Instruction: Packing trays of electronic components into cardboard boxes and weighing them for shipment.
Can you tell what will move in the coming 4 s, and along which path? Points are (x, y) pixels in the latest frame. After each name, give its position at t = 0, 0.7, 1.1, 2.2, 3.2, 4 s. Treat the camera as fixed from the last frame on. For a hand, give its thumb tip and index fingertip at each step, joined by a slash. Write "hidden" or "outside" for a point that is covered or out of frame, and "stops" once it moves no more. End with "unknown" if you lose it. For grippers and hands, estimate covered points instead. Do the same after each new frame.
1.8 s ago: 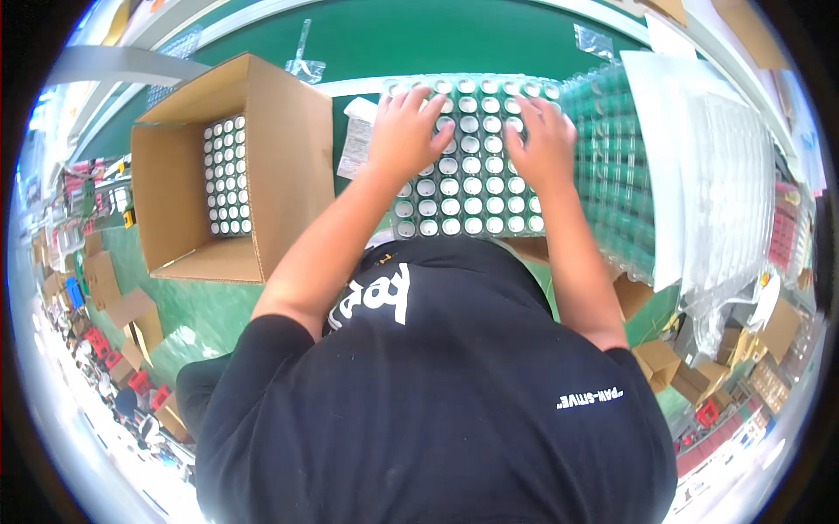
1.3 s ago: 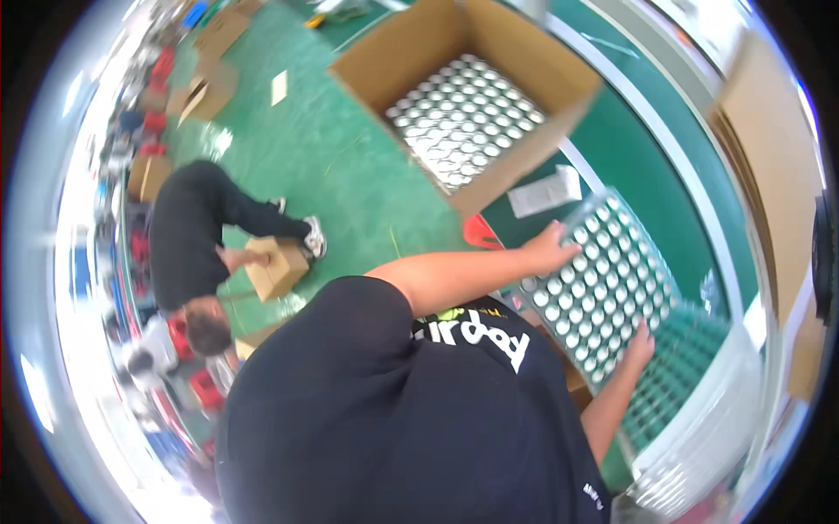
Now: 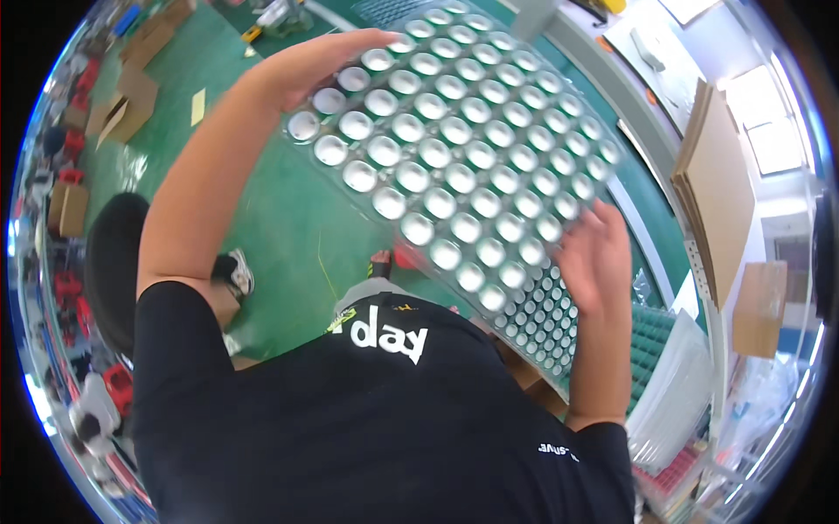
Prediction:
clear tray of round components: (452, 157) (443, 150) (430, 162) (364, 105) (389, 108) (381, 99)
white foam sheet: (669, 386) (669, 386) (669, 386) (669, 386) (683, 395) (689, 406)
left hand: (395, 39)/(399, 67) (395, 96)/(374, 102) (396, 106)/(382, 114) (311, 125)/(362, 85) (356, 147)/(363, 108) (362, 34)/(365, 35)
right hand: (596, 201)/(558, 188) (531, 163)/(510, 168) (481, 177)/(480, 185) (616, 434)/(637, 434) (644, 437)/(650, 443) (663, 444)/(667, 452)

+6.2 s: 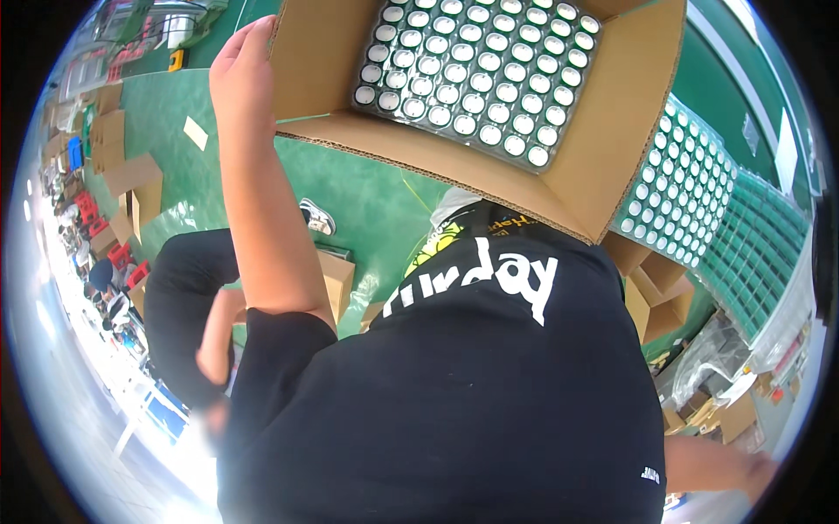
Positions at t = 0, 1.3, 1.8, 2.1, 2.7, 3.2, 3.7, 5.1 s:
open cardboard box: (472, 98) (447, 52) (472, 89) (454, 146) (451, 109) (477, 48) (468, 43) (484, 27)
white foam sheet: hidden (772, 111) hidden outside (449, 66) (448, 92) stops
left hand: (263, 21)/(272, 17) (354, 72)/(318, 56) (403, 35)/(360, 15) (386, 27)/(323, 1) (342, 31)/(306, 14) (373, 11)/(361, 6) outside (291, 48)/(300, 55)

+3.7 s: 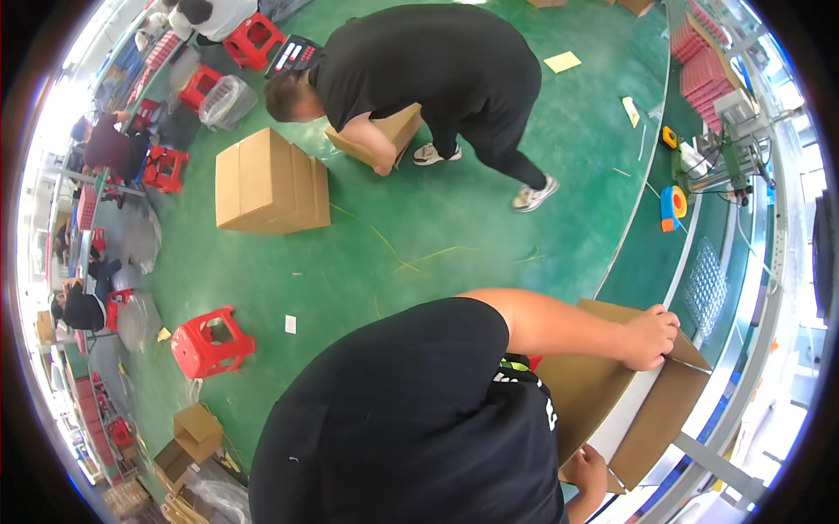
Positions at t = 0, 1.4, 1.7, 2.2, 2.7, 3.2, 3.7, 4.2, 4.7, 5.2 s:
open cardboard box: (623, 396) (636, 409) (629, 409) (593, 398) (572, 396) (568, 410) (509, 298) (420, 181) (402, 122) (388, 123)
left hand: (657, 360)/(659, 351) (653, 307)/(643, 299) (600, 326)/(584, 311) (577, 307)/(560, 311) (532, 325)/(532, 337) (527, 325)/(526, 332) (441, 251)/(454, 263) (366, 211)/(389, 211) (366, 174)/(386, 172) (369, 166)/(384, 162)
right hand: (575, 452)/(580, 444) (594, 462)/(597, 466) (586, 469)/(594, 460) (586, 471)/(589, 466) (598, 466)/(603, 458) (610, 466)/(614, 457) (603, 356)/(604, 341) (521, 178)/(517, 171) (454, 81)/(449, 80) (413, 88)/(408, 88)

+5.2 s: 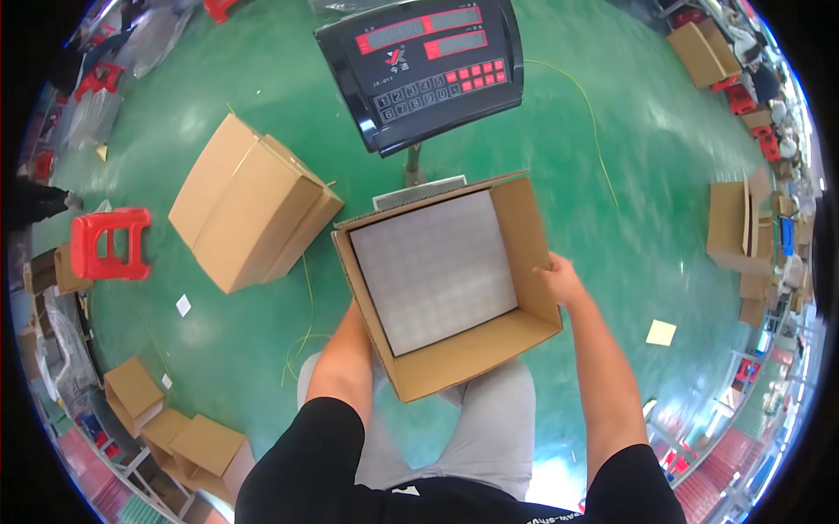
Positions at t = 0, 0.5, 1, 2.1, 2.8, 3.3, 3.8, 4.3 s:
open cardboard box: (446, 282) (453, 262) (449, 230) stops
open cardboard box: (212, 456) (212, 456) (212, 456) (212, 456) (212, 456) (212, 456) (212, 456) (230, 457)
left hand: (378, 261)/(402, 269) (381, 256)/(405, 262) (306, 405)/(306, 401) outside outside outside outside outside
right hand: (532, 270)/(529, 253) (529, 247)/(529, 230) (525, 374)/(507, 357) (308, 511)/(293, 505) (246, 379)/(246, 366) outside (245, 440)/(241, 431) (243, 437)/(245, 434)

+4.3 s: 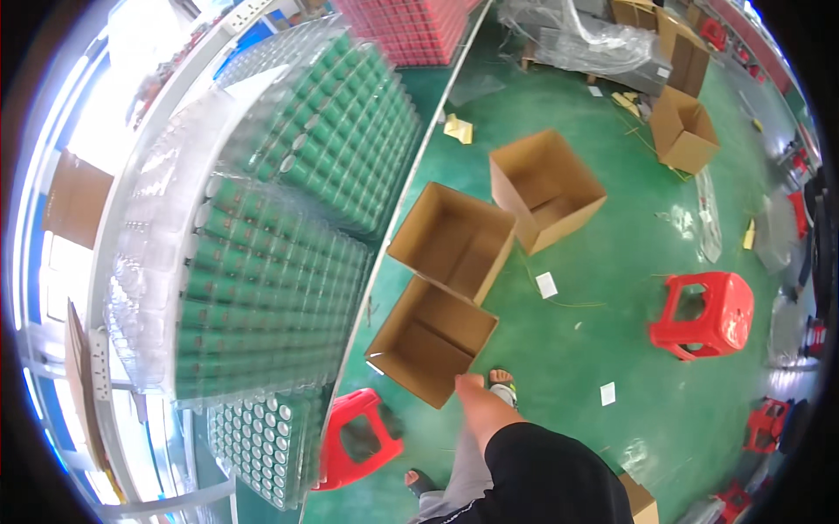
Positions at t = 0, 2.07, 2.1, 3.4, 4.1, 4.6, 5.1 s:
open cardboard box: (430, 341) (663, 450) (663, 450) (636, 506) outside outside (245, 511)
flat cardboard sheet: (81, 386) (81, 386) (81, 386) (81, 386) (81, 386) (81, 386) (88, 405)
right hand: (458, 388)/(458, 383) (631, 505)/(632, 506) (637, 499)/(638, 500) outside unknown

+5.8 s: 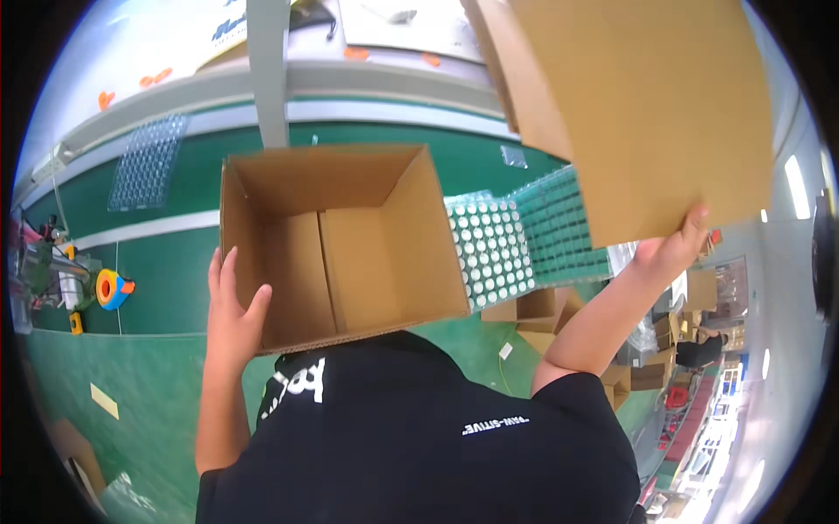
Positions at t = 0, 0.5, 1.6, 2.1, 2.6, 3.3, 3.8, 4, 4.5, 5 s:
open cardboard box: (338, 246) (303, 258) (341, 252) stops
flat cardboard sheet: (655, 111) (362, 258) stops
left hand: (264, 289)/(231, 247) (245, 298)/(230, 260) (231, 291)/(208, 259) (481, 302)/(479, 261) (482, 275)/(476, 245) (448, 230)/(436, 206) (462, 234)/(440, 204) (462, 231)/(439, 203) (463, 225)/(436, 202) (462, 242)/(440, 214)
right hand: (699, 207)/(700, 186) (429, 239)/(433, 213) (511, 298)/(513, 274) (486, 270)/(486, 231) (475, 233)/(479, 205) (470, 225)/(475, 205) (471, 229)/(478, 204) (468, 228)/(477, 201) (469, 219)/(477, 200) (477, 234)/(483, 212)

